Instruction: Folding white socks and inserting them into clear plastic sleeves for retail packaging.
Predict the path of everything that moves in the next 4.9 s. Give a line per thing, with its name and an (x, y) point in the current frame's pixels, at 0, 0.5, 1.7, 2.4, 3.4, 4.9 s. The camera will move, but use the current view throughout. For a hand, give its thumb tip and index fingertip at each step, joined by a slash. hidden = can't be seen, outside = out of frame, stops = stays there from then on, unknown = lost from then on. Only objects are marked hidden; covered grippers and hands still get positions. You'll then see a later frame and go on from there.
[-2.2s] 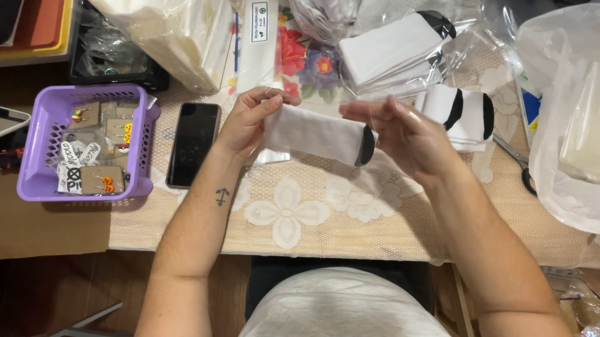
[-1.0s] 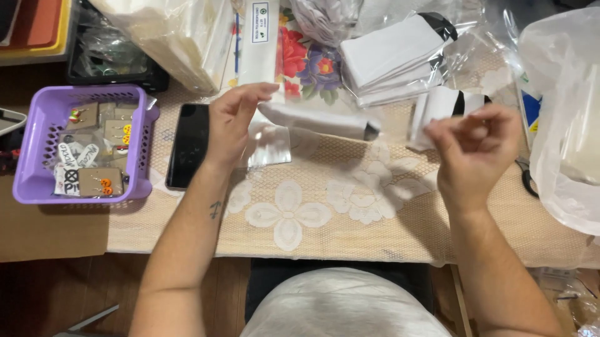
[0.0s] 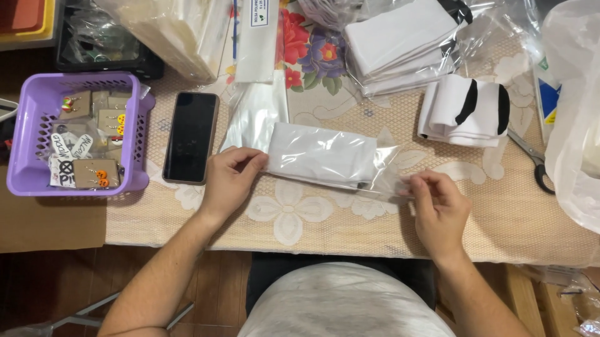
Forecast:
white socks in clear plastic sleeve: (326, 156) (339, 155) (366, 152) (339, 164) (333, 177) (408, 23)
left hand: (266, 153)/(266, 157) (283, 153)/(275, 145) (352, 183)/(365, 119) (295, 121)/(372, 143) (322, 118)/(318, 64) (376, 44)/(377, 1)
right hand: (414, 179)/(411, 179) (411, 172)/(412, 172) (482, 167)/(492, 149) (349, 155)/(349, 156) (337, 167)/(334, 153) (460, 11)/(460, 7)

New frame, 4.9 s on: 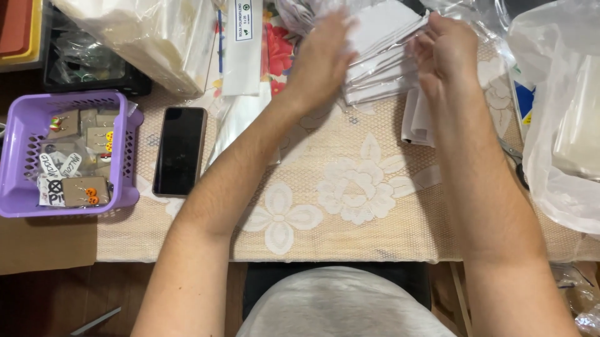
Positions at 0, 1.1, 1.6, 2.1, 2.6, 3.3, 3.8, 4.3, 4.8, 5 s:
white socks in clear plastic sleeve: (382, 30) (362, 30) stops
empty clear plastic sleeve: hidden (248, 120) (248, 120) (248, 120) (253, 113) (286, 120) (290, 121) (300, 126) (340, 142) (365, 144)
left hand: (354, 50)/(352, 10) (258, 168)/(266, 150) (230, 159)/(234, 153) (230, 148)/(238, 148) (251, 131)/(257, 134) (275, 137)/(268, 106) (278, 136)/(280, 110) (279, 134)/(274, 109) (329, 141)/(316, 75) (342, 144)/(351, 115)
right hand: (431, 16)/(431, 13) (291, 177)/(280, 155) (262, 165)/(258, 141) (259, 150)/(257, 135) (270, 140)/(271, 140) (304, 144)/(304, 147) (299, 110)/(302, 103) (315, 108)/(321, 111) (387, 124)/(379, 120) (428, 99)/(416, 96)

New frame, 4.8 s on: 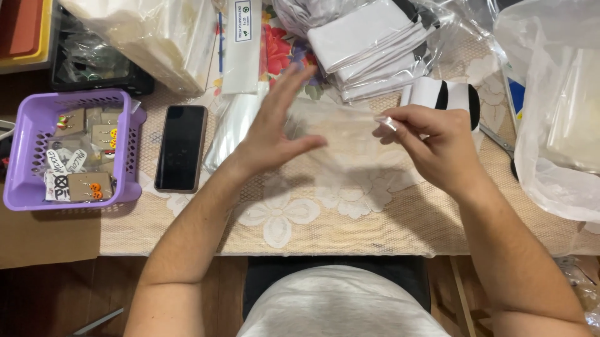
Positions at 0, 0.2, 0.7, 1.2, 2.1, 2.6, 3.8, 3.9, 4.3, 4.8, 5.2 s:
empty clear plastic sleeve: (339, 139) (363, 140) (333, 133) (332, 123) (331, 125) (329, 111) (299, 204) (295, 204) (294, 185) (304, 185) (288, 173)
left hand: (328, 138)/(315, 74) (340, 141)/(350, 112) (243, 77)/(254, 83) (260, 104)/(259, 91) (262, 104)/(256, 98) (257, 111)/(256, 117) (317, 177)/(319, 127) (317, 183)/(323, 128) (309, 150)/(305, 120) (345, 187)/(337, 188) (345, 184)/(347, 176)
right hand: (385, 121)/(376, 117) (423, 95)/(412, 92) (419, 82)/(407, 95) (417, 91)/(413, 95) (421, 92)/(417, 94) (415, 95)/(425, 86) (315, 175)/(311, 176) (318, 180)/(320, 181) (304, 193)/(324, 188) (333, 224)/(328, 210) (331, 185)/(326, 189)

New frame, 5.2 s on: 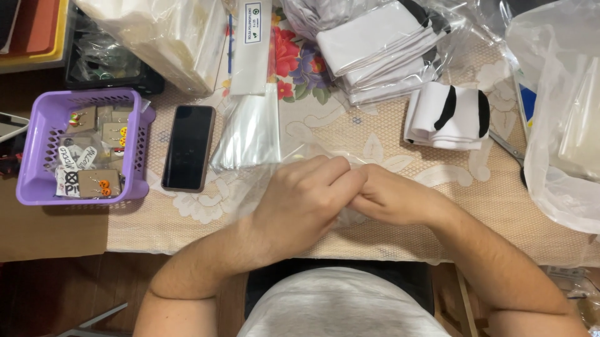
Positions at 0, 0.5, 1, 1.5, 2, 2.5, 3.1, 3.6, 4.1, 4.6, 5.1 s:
empty clear plastic sleeve: (295, 178) (325, 158) (332, 130) (326, 144) (333, 155) (323, 150) (301, 144) (312, 141) stops
white socks with black toes: (449, 112) (449, 112) (449, 112) (449, 112) (449, 112) (449, 112) (449, 112) (445, 105) (444, 102) (430, 96) (344, 141)
left hand: (353, 192)/(354, 183) (373, 198)/(376, 198) (387, 211)/(391, 222) (278, 99)/(264, 74) (305, 128)/(308, 117) (300, 129)/(296, 118) (260, 108)/(252, 99) (252, 102)/(234, 84) (257, 96)/(243, 75) (319, 108)/(335, 81) (353, 134)/(354, 114)
right hand: (338, 192)/(332, 195) (319, 180)/(294, 157) (280, 159)/(277, 111) (288, 192)/(285, 116) (295, 173)/(291, 120) (299, 201)/(277, 151) (324, 210)/(310, 148) (418, 130)/(443, 92) (454, 126)/(465, 94) (462, 104)/(469, 76) (379, 118)/(385, 96)

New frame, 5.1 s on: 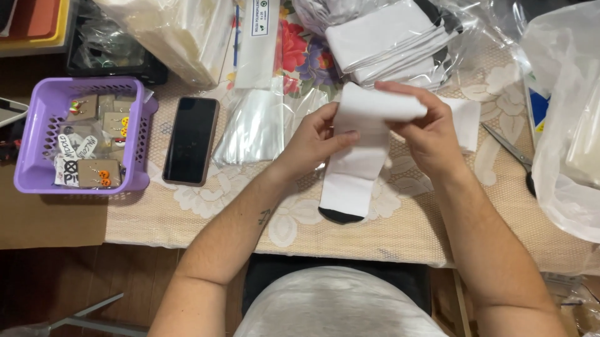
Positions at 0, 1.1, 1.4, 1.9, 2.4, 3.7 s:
white socks with black toes: (361, 145) (338, 134) (337, 129) (338, 134) (326, 138) (326, 139)
left hand: (361, 135)/(362, 114) (330, 109)/(337, 104) (327, 106)/(334, 104) (354, 157)/(355, 126) (327, 107)/(327, 95) (334, 117)/(335, 109)
right hand: (387, 119)/(394, 97) (374, 121)/(393, 102) (350, 140)/(383, 88) (359, 132)/(360, 126) (344, 188)/(338, 165) (349, 161)/(348, 153)

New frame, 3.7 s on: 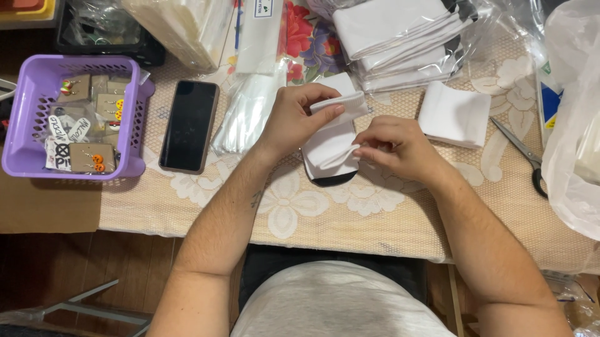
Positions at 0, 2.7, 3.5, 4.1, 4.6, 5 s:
white socks with black toes: (333, 129) (335, 48) (359, 117) (369, 146) (381, 138) (405, 123)
left hand: (341, 107)/(342, 98) outside (347, 94)/(344, 80) (373, 177)/(380, 119) (337, 157)/(344, 133) (331, 160)/(347, 112)
right hand: (353, 153)/(353, 144) (373, 129)/(381, 116) (373, 116)/(369, 108) (360, 156)/(367, 130) (406, 136)/(425, 109) (440, 136)/(433, 104)

